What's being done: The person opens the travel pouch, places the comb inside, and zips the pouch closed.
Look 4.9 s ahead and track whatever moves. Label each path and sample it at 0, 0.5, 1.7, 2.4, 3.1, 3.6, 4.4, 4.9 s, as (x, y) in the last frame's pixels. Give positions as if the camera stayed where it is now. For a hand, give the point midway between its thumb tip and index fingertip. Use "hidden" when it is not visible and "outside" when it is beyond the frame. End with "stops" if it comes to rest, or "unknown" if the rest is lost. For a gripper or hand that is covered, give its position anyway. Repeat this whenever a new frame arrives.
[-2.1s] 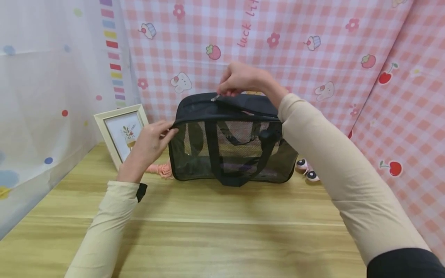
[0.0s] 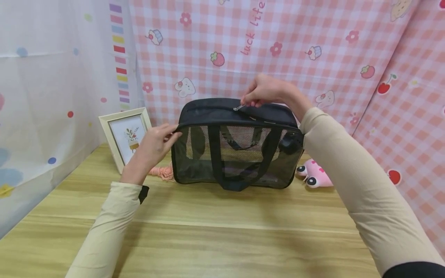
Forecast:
right hand: (240, 104) (241, 104) (246, 105) (254, 105) (258, 104) (272, 107) (279, 109) (284, 113)

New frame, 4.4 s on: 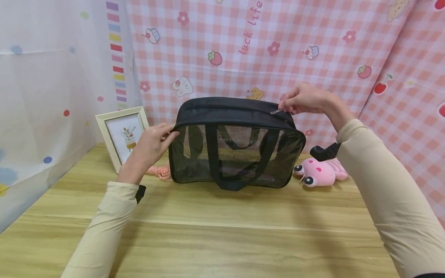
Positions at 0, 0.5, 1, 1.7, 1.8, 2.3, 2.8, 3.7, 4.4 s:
right hand: (276, 109) (281, 113) (287, 118) (291, 119) (293, 119) (299, 124) (300, 124) (303, 130) (304, 133)

